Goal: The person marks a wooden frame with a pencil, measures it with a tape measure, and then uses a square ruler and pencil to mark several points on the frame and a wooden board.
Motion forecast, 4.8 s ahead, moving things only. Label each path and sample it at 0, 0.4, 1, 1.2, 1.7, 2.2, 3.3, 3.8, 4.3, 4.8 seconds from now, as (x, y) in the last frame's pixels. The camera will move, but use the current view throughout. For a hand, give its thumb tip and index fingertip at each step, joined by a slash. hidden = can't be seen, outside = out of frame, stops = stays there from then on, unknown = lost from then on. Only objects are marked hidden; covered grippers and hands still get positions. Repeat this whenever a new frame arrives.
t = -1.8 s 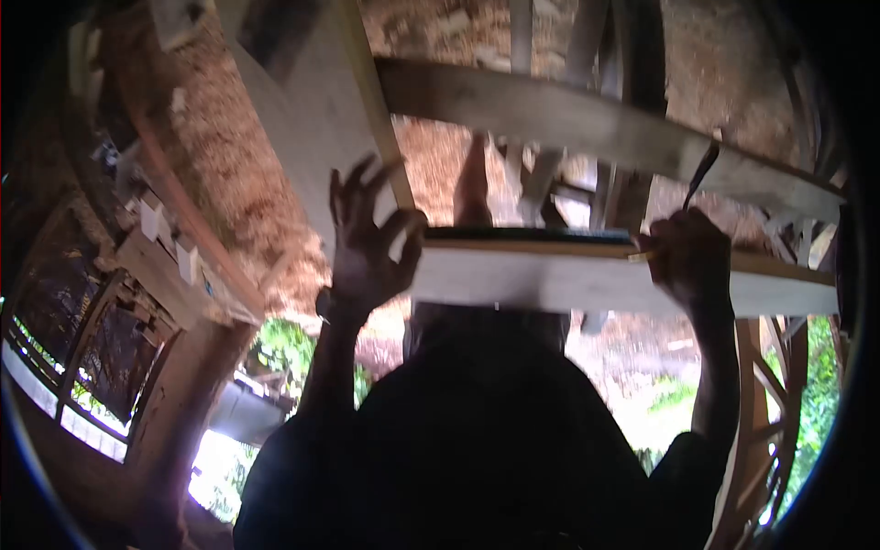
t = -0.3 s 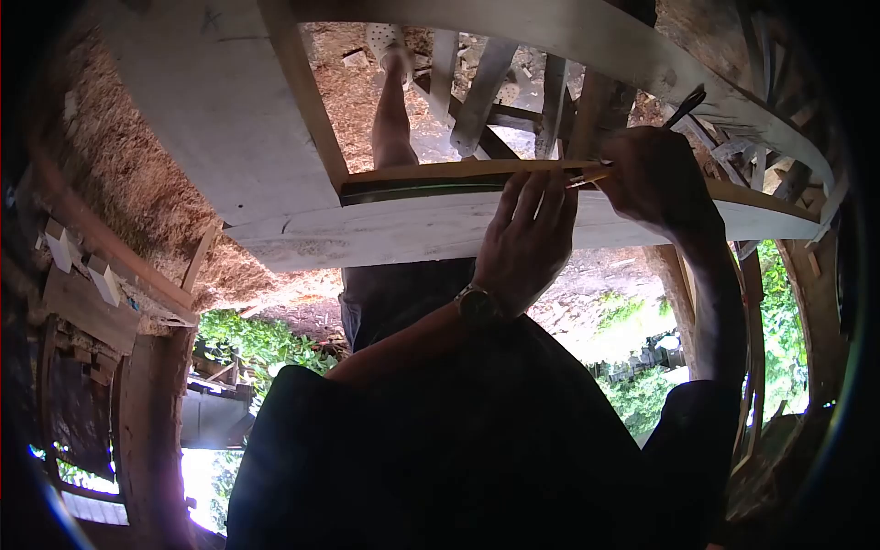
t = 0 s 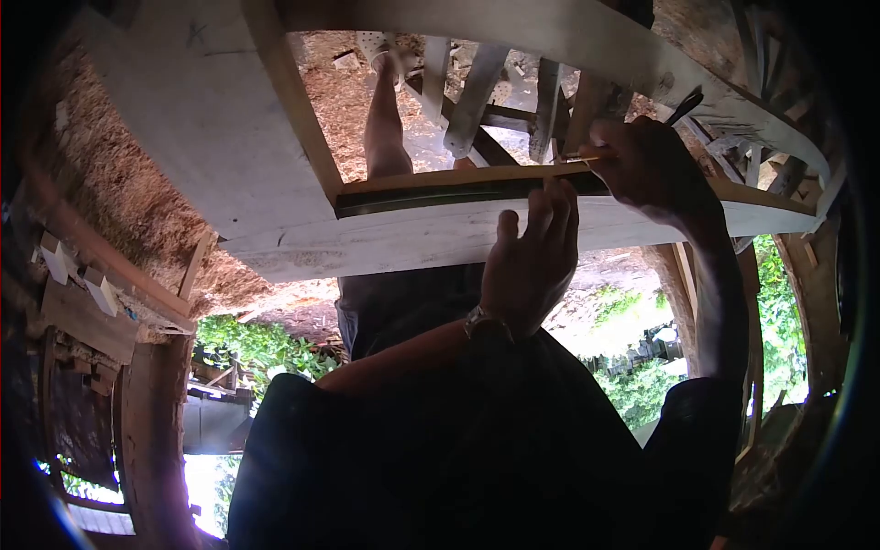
yellow pencil: (588, 155) (592, 123) (622, 151) (589, 128) (608, 124) (586, 97) (565, 95) stops
round tape measure: (602, 162) (592, 146) (557, 123) (574, 129) (572, 147) (559, 149) (574, 128) stops
left hand: (554, 233)/(559, 184) (548, 229)/(555, 185) (546, 231)/(558, 181) (546, 229)/(556, 181) (532, 232)/(551, 197) (533, 248)/(541, 227) (542, 227)/(543, 210) (544, 226)/(543, 215) stops
right hand: (595, 157)/(607, 151) (574, 120)/(576, 126) (578, 107)/(558, 101) (634, 103)/(568, 107) (535, 143)/(543, 141) (532, 133)/(544, 132) (521, 143)/(533, 140) stops

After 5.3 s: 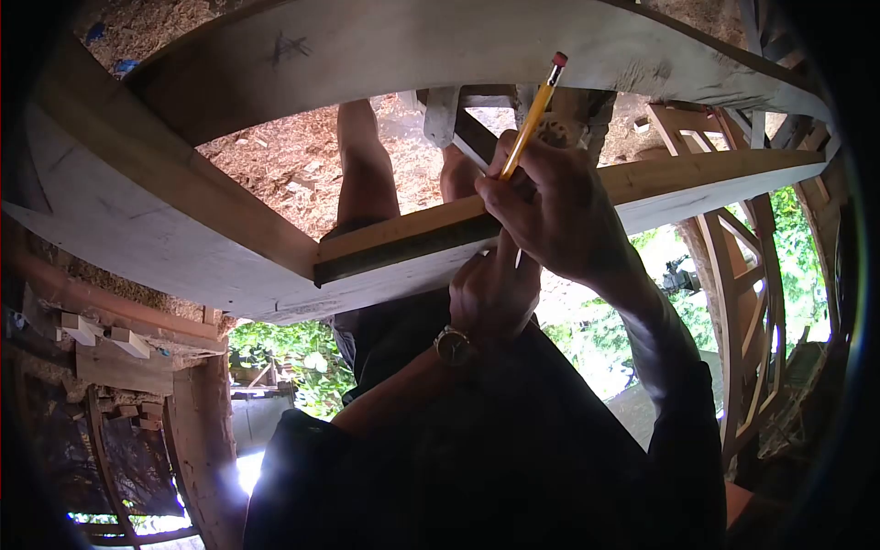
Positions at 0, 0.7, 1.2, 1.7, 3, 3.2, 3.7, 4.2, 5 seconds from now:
yellow pencil: (531, 120) (647, 81) (463, 207) (463, 208) (575, 111) (600, 143) (666, 347) (588, 421) (390, 510)
round tape measure: (553, 137) (539, 145) (514, 166) (514, 166) (564, 157) (569, 161) (615, 309) (565, 364) (379, 436)
left hand: (526, 254)/(526, 244) (537, 243)/(540, 209) (528, 247)/(537, 214) (531, 247)/(538, 215) (544, 260)/(543, 222) (552, 266)/(555, 244) (551, 371)/(560, 366) (538, 433)/(542, 416) (365, 440)/(367, 431)
right hand: (487, 179)/(507, 180) (589, 121)/(574, 117) (508, 188)/(512, 169) (508, 185)/(489, 167) (572, 188)/(584, 148) (585, 222)/(599, 172) (626, 376)/(625, 352) (557, 416)/(563, 398) (388, 505)/(388, 504)

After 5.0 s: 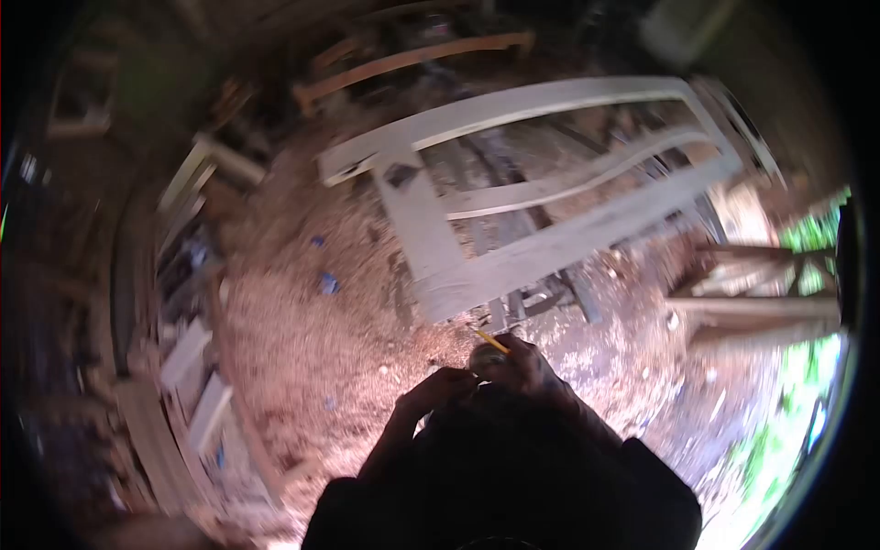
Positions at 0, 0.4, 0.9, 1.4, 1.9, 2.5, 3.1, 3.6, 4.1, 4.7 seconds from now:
yellow pencil: (491, 341) (503, 324) (529, 301) (538, 302) (583, 258) (577, 283) (445, 268) (464, 242) (311, 144) hidden
round tape measure: (485, 360) (496, 351) (515, 329) (536, 319) (496, 292) (444, 270) stops
left hand: (471, 383)/(473, 390) (482, 367)/(475, 379) (504, 337)/(511, 342) (539, 320)/(540, 315) (498, 286)/(485, 272) (448, 273)/(444, 260) (360, 328)/(358, 316) (302, 381)/(301, 386) (253, 268)/(257, 268) (246, 178)/(247, 182)
right hand: (489, 372)/(489, 349) (504, 365)/(510, 344) (530, 340)/(534, 323) (544, 325)/(548, 309) (596, 267)/(589, 270) (591, 291)/(588, 295) (445, 282)/(453, 277) (451, 248)/(461, 258) (305, 143)/(308, 151) (335, 138)/(337, 144)

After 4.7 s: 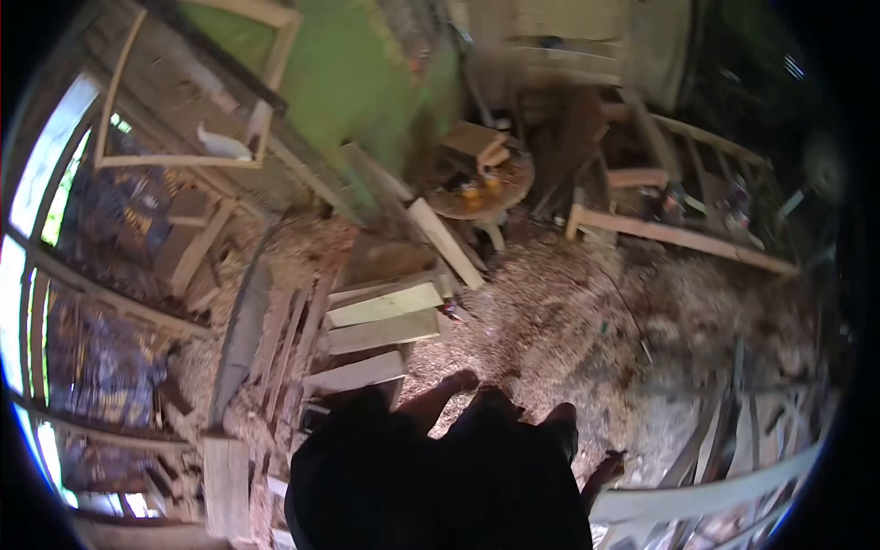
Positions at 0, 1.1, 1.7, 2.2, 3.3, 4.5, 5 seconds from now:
dark metal square ruler: (227, 66) (180, 51) (226, 73) hidden (717, 504) (738, 539) (703, 528)
left hand: (481, 383)/(477, 380) (218, 55)/(205, 69) (235, 40)/(221, 31) unknown
right hand: (615, 454)/(610, 451) (651, 311)/(649, 316) (627, 372)/(625, 376) unknown

